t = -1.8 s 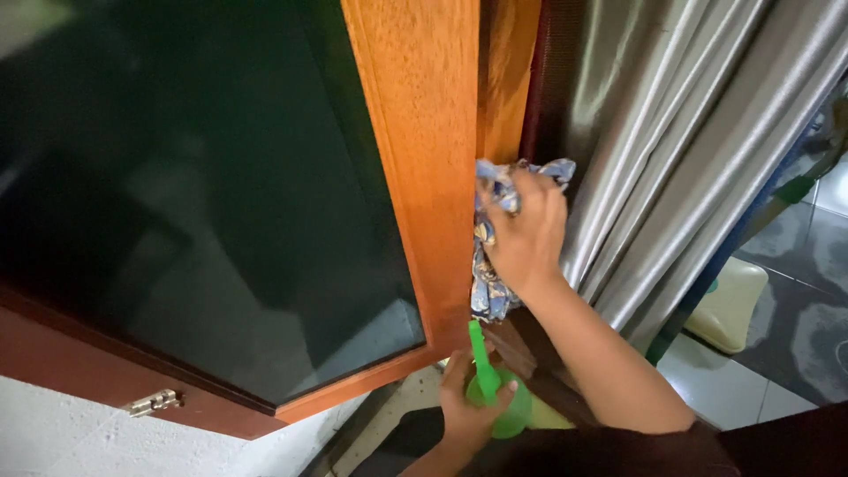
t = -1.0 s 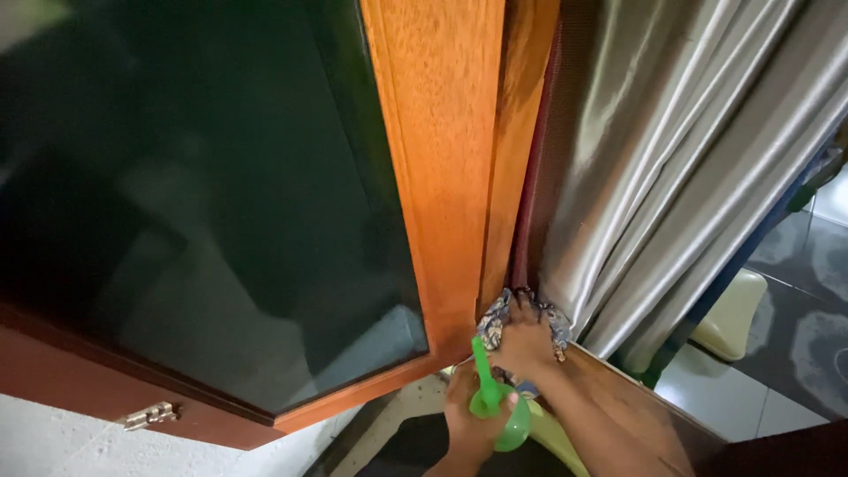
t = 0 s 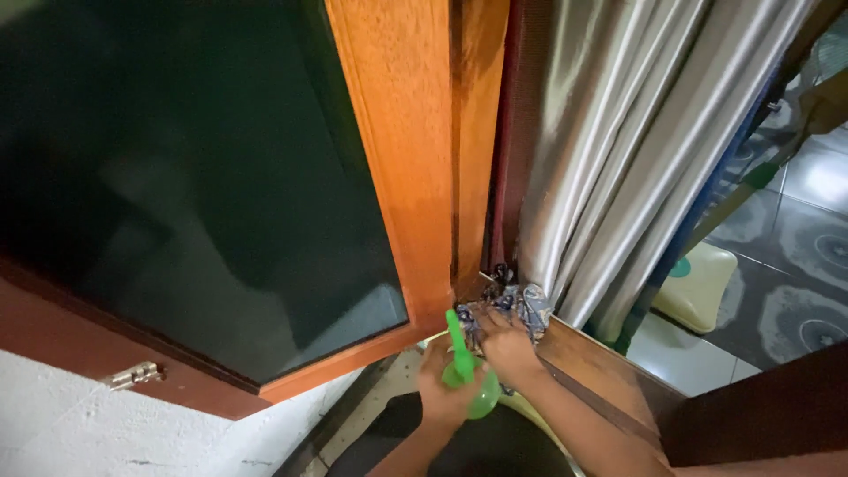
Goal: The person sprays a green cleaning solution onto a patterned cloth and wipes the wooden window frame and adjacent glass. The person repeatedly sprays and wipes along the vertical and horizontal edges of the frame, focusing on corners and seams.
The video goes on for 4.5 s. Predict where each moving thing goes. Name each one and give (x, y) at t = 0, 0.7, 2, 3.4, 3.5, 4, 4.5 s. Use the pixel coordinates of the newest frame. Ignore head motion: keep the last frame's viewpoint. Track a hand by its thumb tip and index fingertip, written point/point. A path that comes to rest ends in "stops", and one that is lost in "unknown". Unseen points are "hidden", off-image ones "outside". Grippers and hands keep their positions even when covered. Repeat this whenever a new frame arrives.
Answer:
green spray bottle: (470, 379) (534, 427) (513, 442) (544, 428) (540, 420) (507, 391) (476, 368)
blue patterned cloth: (510, 315) (600, 412) (521, 328) (640, 415) (643, 410) (602, 394) (519, 317)
left hand: (482, 365)/(460, 340) (548, 394)/(525, 401) (526, 413)/(495, 392) (565, 408)/(517, 369) (562, 395)/(534, 389) (523, 367)/(494, 344) (490, 343)/(461, 329)
right hand: (483, 347)/(479, 324) (594, 415)/(612, 399) (495, 336)/(483, 316) (631, 421)/(649, 412) (632, 403)/(627, 376) (592, 411)/(577, 374) (483, 326)/(476, 306)

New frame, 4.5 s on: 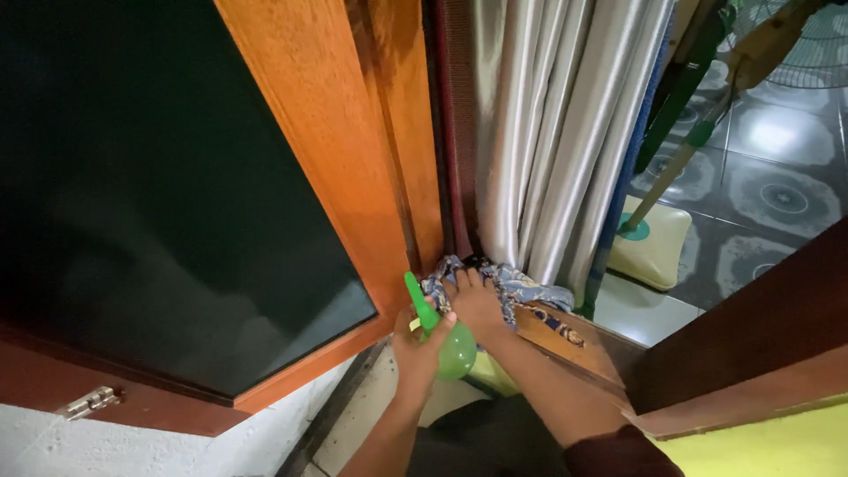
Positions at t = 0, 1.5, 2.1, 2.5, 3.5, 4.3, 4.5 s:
green spray bottle: (445, 339) (465, 364) (454, 341) (491, 369) (535, 439) (458, 344) (458, 328)
blue patterned cloth: (488, 289) (572, 354) (476, 288) (564, 379) (618, 326) (486, 283) (476, 277)
left hand: (455, 312)/(428, 304) (480, 342)/(467, 327) (471, 322)/(444, 303) (518, 356)/(494, 325) (579, 452)/(548, 382) (482, 327)/(461, 302) (476, 312)/(455, 293)
right hand: (454, 302)/(445, 284) (551, 342)/(573, 309) (453, 307)/(457, 291) (553, 390)/(553, 370) (614, 305)/(624, 282) (451, 289)/(452, 278) (450, 294)/(449, 273)

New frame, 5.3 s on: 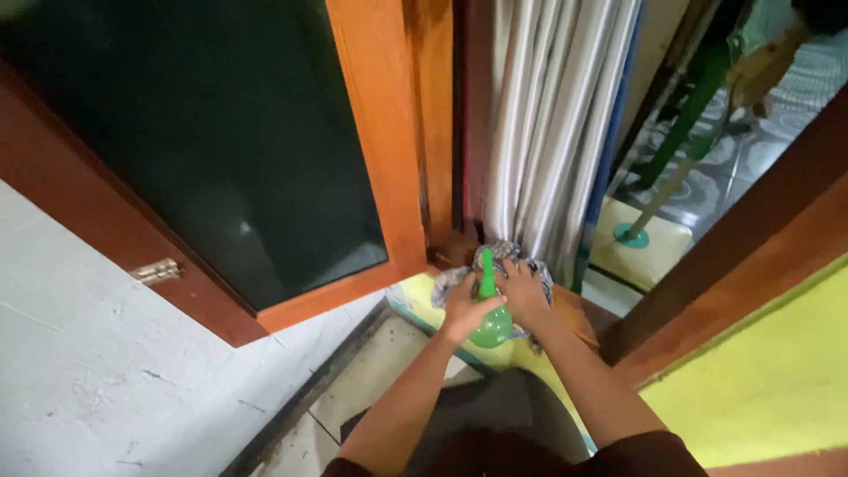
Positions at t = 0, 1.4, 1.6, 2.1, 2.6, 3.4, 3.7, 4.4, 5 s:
green spray bottle: (488, 313) (350, 217) (357, 230) (364, 121) (301, 93) (322, 183) (327, 187) (327, 188) (472, 117)
blue patterned cloth: (504, 281) (418, 132) (414, 181) (397, 4) outside (378, 12) (383, 15) (372, 18) outside
left hand: (508, 300)/(491, 286) (369, 203)/(346, 177) (380, 222)/(350, 195) (389, 104)/(356, 74) (327, 80)/(304, 54) (336, 170)/(311, 137) (344, 174)/(314, 136) (344, 173)/(316, 136) (495, 117)/(466, 96)
right hand: (490, 299)/(490, 276) (369, 119)/(357, 100) (368, 197)/(359, 196) (366, 63)/outside (340, 34)/outside (334, 35)/outside (338, 32)/outside (336, 31)/outside (461, 20)/outside

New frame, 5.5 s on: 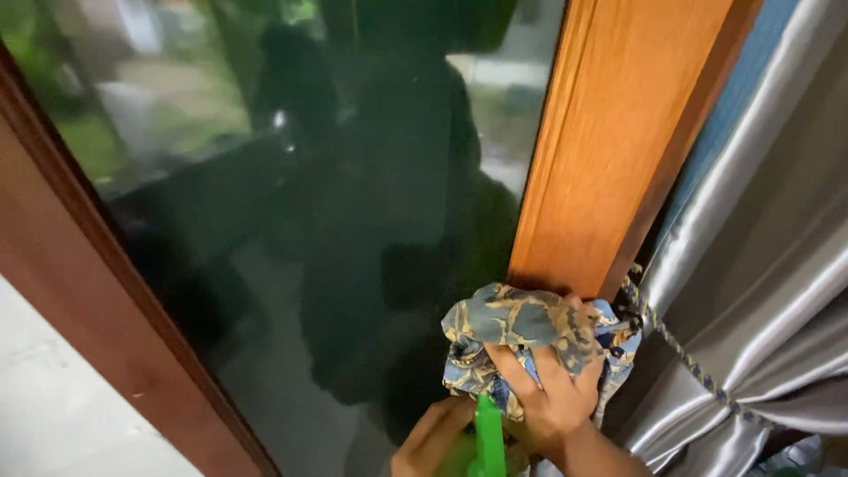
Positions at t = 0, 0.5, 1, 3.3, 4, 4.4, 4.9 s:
green spray bottle: (485, 448) (497, 426) (462, 352) hidden (377, 402) (384, 453) outside
blue patterned cloth: (537, 347) (546, 299) (630, 50) hidden (587, 29) (606, 32) (557, 349)
left hand: (479, 434)/(486, 412) (532, 418)/(489, 366) (535, 322)/(456, 233) unknown
right hand: (508, 357)/(490, 336) (516, 343)/(505, 292) (467, 92)/outside unknown

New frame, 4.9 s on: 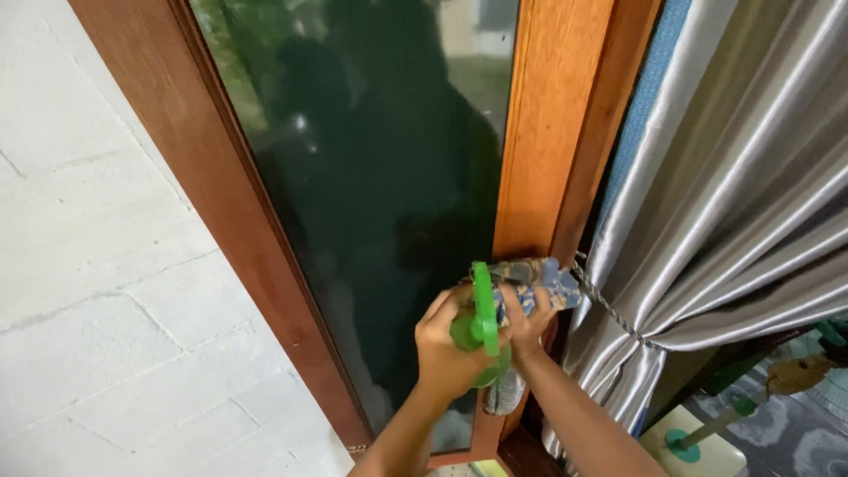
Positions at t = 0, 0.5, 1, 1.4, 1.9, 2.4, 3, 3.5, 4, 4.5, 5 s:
green spray bottle: (482, 334) (486, 316) (514, 338) (515, 334) (467, 314) (440, 305) (439, 304) (467, 299) (480, 300) (463, 244) (446, 313)
blue patterned cloth: (525, 298) (535, 192) (530, 281) (541, 262) (519, 253) (506, 238) (491, 246) (526, 230) (532, 245) (520, 131) (505, 296)
left hand: (505, 328)/(481, 286) (513, 307)/(485, 278) (536, 330)/(506, 292) (540, 326)/(507, 289) (493, 301)/(464, 266) (465, 296)/(443, 266) (463, 297)/(439, 262) (492, 290)/(466, 255) (504, 292)/(471, 258) (491, 230)/(455, 189) (471, 294)/(454, 268)
right hand: (493, 307)/(512, 284) (498, 208)/(533, 160) (514, 310)/(528, 274) (518, 280)/(554, 246) (484, 276)/(514, 232) (470, 264)/(500, 217) (466, 250)/(473, 229) (519, 251)/(556, 213) (570, 227)/(591, 205) (486, 133)/(496, 75) (492, 295)/(473, 290)

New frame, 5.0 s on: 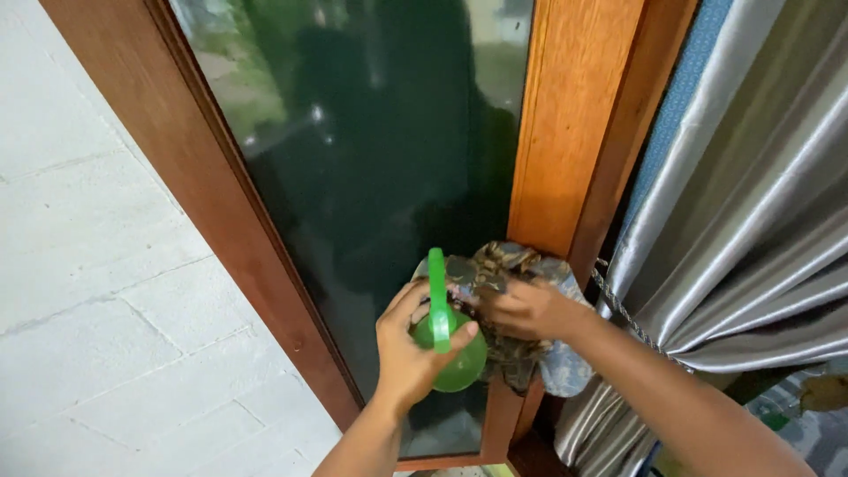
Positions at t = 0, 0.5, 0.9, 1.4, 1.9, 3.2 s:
green spray bottle: (447, 339) (444, 341) (449, 338) (463, 348) (530, 382) (525, 351)
blue patterned cloth: (517, 307) (515, 293) (524, 267) (536, 284) (568, 283) (594, 249)
left hand: (475, 320)/(457, 287) (469, 324)/(448, 284) (475, 322)/(455, 280) (493, 334)/(470, 288) (560, 386)/(552, 325) (560, 355)/(544, 300)
right hand: (504, 305)/(482, 300) (480, 299)/(492, 242) (503, 261)/(509, 244) (519, 282)/(541, 257) (580, 293)/(607, 258) (653, 232)/(662, 201)

